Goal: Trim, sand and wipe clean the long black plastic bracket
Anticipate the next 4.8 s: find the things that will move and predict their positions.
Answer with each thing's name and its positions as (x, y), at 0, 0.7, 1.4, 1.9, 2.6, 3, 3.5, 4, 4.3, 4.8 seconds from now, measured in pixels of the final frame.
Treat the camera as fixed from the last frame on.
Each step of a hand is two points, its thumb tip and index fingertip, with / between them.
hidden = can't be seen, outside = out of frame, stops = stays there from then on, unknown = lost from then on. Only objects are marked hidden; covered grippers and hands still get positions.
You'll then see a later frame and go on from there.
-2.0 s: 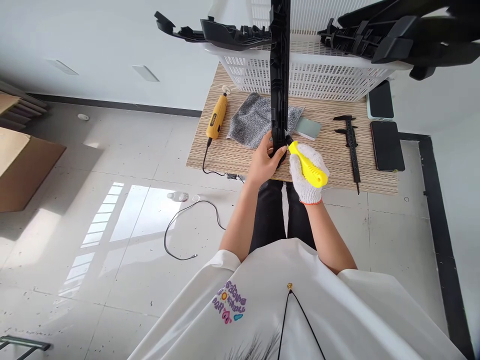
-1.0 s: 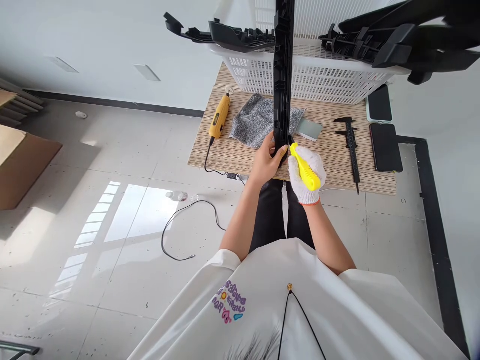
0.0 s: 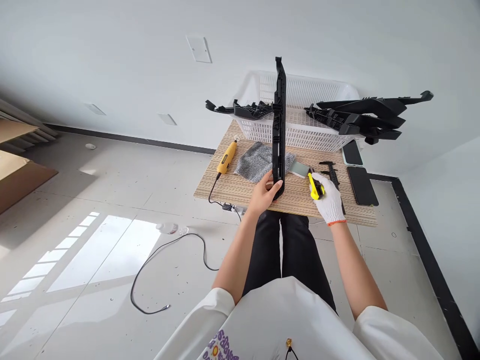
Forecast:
long black plastic bracket: (279, 128) (272, 117) (273, 116) (273, 114) (273, 120) (275, 127) (277, 129) (283, 128) stops
yellow utility knife: (314, 185) (312, 176) stops
green and white sanding block: (300, 169) (300, 169) (319, 159) (303, 166) (283, 178) (288, 177) (291, 178) (293, 180) (287, 187) (284, 189)
gray cleaning cloth: (259, 162) (259, 162) (286, 163) (290, 163) (295, 165) stops
left hand: (283, 181)/(278, 168) (274, 179)/(272, 167) (282, 187)/(278, 179) (283, 182)/(279, 180) (282, 184)/(278, 177) (271, 177)/(276, 180) (286, 193)/(282, 182) (288, 195)/(283, 183) (289, 197)/(284, 185) (289, 201)/(281, 187)
right hand: (313, 189)/(311, 174) (326, 176)/(320, 169) (315, 160)/(326, 148) (305, 166)/(309, 149) (294, 173)/(292, 181) (297, 171)/(294, 180) (301, 172)/(296, 177) (303, 174)/(298, 180) (301, 177)/(298, 182) (297, 180)/(295, 183)

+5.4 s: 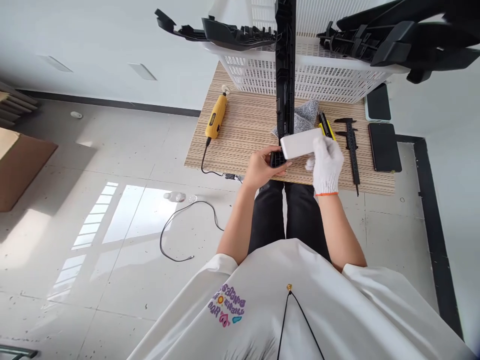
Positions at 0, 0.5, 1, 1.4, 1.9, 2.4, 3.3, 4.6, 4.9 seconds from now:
green and white sanding block: (301, 143) (300, 146) (297, 153) (283, 161) (280, 159) (281, 162) (298, 150) (284, 155) (280, 159)
right hand: (313, 138)/(308, 142) (308, 141)/(304, 143) (304, 141)/(301, 142) (300, 143)/(300, 145) (298, 143)/(300, 144) (296, 143)/(297, 138) (311, 142)/(310, 145) (302, 140)/(300, 144) (300, 140)/(299, 141)

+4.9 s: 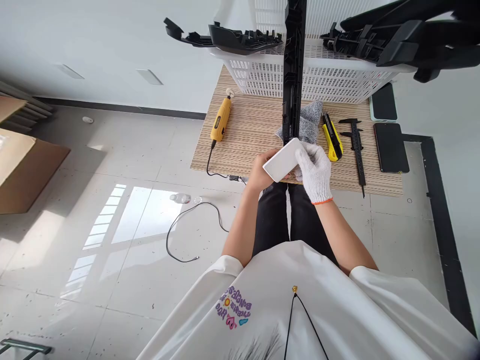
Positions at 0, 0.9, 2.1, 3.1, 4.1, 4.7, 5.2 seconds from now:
green and white sanding block: (283, 160) (304, 150) (287, 161) (291, 157) (292, 157) (301, 152) (290, 158)
right hand: (304, 142)/(303, 143) (318, 142)/(314, 142) (309, 145)/(309, 151) (314, 145)/(314, 153) (317, 143)/(316, 152) stops

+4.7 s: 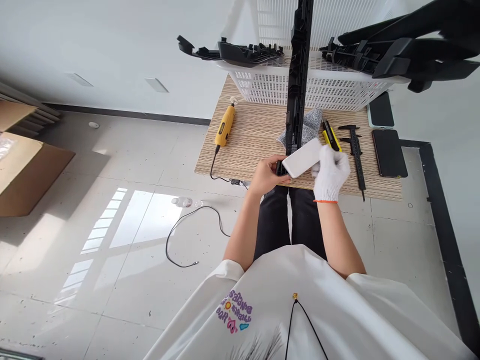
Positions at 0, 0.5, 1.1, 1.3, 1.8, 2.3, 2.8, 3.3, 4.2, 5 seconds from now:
green and white sanding block: (303, 157) (293, 163) (310, 155) (300, 161) (304, 159) (305, 149) (298, 162) (293, 163) (303, 155) (285, 170)
right hand: (318, 146)/(318, 156) (319, 147)/(317, 156) (328, 149)/(322, 159) (317, 150)/(315, 157) (326, 149)/(324, 139) (312, 159)/(315, 149) (312, 156)/(314, 148) (313, 153)/(311, 141) (317, 152)/(307, 145) (303, 161)/(295, 153)

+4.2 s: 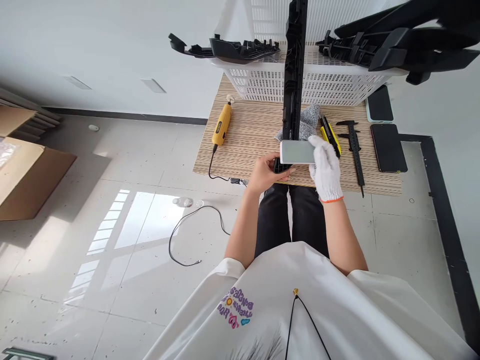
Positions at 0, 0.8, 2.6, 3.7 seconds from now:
green and white sanding block: (299, 152) (282, 168) (287, 159) (296, 151)
right hand: (313, 148)/(303, 142) (300, 157)/(291, 150) (308, 152)/(301, 139) (305, 154)/(299, 146)

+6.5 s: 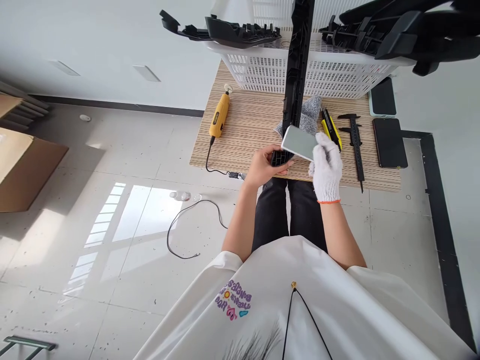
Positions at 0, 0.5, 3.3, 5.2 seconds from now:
long black plastic bracket: (297, 66) (297, 67) (304, 52) (299, 54)
green and white sanding block: hidden (299, 143) hidden (306, 111)

